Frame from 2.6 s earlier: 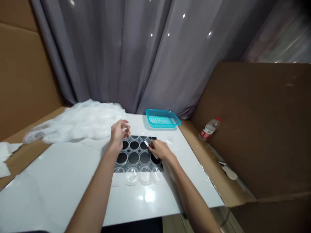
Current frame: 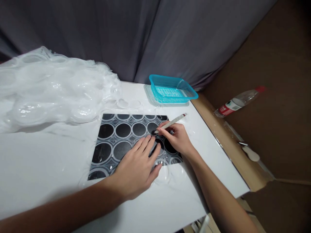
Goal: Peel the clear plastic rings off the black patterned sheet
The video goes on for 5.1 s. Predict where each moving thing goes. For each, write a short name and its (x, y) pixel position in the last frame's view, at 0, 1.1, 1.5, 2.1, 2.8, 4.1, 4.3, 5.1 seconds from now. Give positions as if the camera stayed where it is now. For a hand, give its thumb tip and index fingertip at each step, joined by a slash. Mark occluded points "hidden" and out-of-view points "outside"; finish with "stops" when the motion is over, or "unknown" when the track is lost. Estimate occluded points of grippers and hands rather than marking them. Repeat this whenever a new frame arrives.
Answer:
white pen-shaped craft knife: (171, 123) (160, 141) (159, 139) (167, 128) (166, 125) (172, 128) (172, 127) (176, 127)
right hand: (158, 128)/(158, 131) (156, 136)/(155, 139) (153, 134)/(154, 136) (155, 128)/(154, 129) (155, 126)/(155, 128) (153, 134)/(153, 136) (153, 132)/(153, 134) (157, 135)/(157, 134)

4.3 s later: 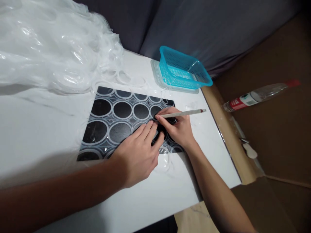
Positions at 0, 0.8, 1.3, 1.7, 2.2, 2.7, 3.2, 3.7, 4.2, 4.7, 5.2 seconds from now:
white pen-shaped craft knife: (181, 114) (186, 114) (185, 115) (185, 113) (186, 117) (185, 117) (188, 118) (187, 118) (187, 122) stops
right hand: (158, 116)/(157, 119) (162, 121)/(162, 120) (162, 122)/(162, 121) (162, 119)/(161, 120) (161, 122)/(160, 121) (162, 122)/(160, 121) (163, 123)/(163, 123) (162, 122)/(161, 121) stops

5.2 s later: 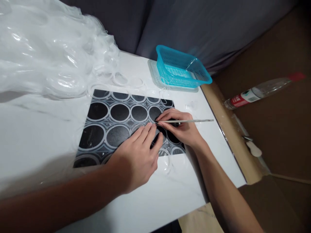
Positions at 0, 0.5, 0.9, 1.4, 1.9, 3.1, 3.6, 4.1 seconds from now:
white pen-shaped craft knife: (185, 121) (185, 125) (176, 138) (185, 126) (185, 126) (177, 132) (174, 125) (186, 116)
right hand: (159, 124)/(159, 124) (158, 124)/(160, 126) (161, 124)/(158, 126) (159, 125)/(159, 125) (159, 125)/(159, 125) (161, 119)/(158, 122) (161, 113)/(157, 115) (160, 116)/(160, 117)

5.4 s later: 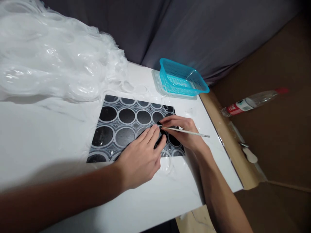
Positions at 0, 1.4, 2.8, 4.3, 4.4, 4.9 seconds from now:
white pen-shaped craft knife: (185, 131) (186, 134) (172, 132) (194, 118) (192, 120) (201, 122)
clear plastic ring: hidden hidden hidden (170, 118) (169, 122) (155, 127)
right hand: (163, 127)/(161, 129) (166, 129)/(163, 131) (163, 120)/(159, 124) (173, 116)/(173, 116) (172, 116)/(171, 118) (175, 119)/(177, 124)

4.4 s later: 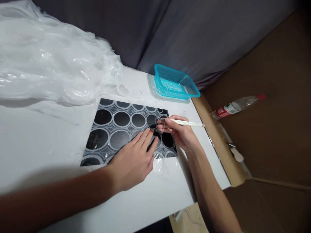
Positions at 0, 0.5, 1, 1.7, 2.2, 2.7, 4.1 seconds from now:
white pen-shaped craft knife: (183, 122) (190, 125) (186, 139) (181, 138) (207, 124) (187, 127) (181, 130)
clear plastic ring: (162, 124) (149, 129) (149, 129) (148, 128) (152, 132) (156, 136) (150, 136)
left hand: (155, 156)/(158, 137) (153, 156)/(158, 138) (153, 156)/(158, 139) (153, 156)/(158, 138) (157, 157)/(160, 139) (160, 231)/(157, 228) (156, 223)/(148, 232)
right hand: (165, 119)/(164, 121) (167, 122)/(169, 126) (161, 141)/(168, 143) (158, 134)/(162, 139) (185, 114)/(189, 120) (164, 129)/(171, 131) (157, 135)/(166, 137)

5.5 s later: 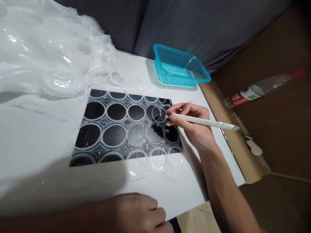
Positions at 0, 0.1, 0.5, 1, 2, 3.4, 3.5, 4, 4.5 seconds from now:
white pen-shaped craft knife: (203, 122) (200, 122) (196, 125) (190, 129) (184, 132) (186, 131) (187, 130) (180, 134) (177, 138)
clear plastic ring: (159, 115) (158, 120) (148, 133) (147, 133) (147, 133) (145, 135) stops
left hand: (160, 227)/outside (159, 227)/outside (159, 229)/outside (158, 228)/outside (160, 232)/outside outside outside outside outside
right hand: (169, 117)/(181, 122) (167, 121)/(179, 124) (162, 127)/(174, 130) (160, 130)/(169, 133) (155, 131)/(164, 134) (154, 134)/(164, 133) (155, 133)/(166, 132) (150, 132)/(159, 133) (151, 132)/(159, 135)

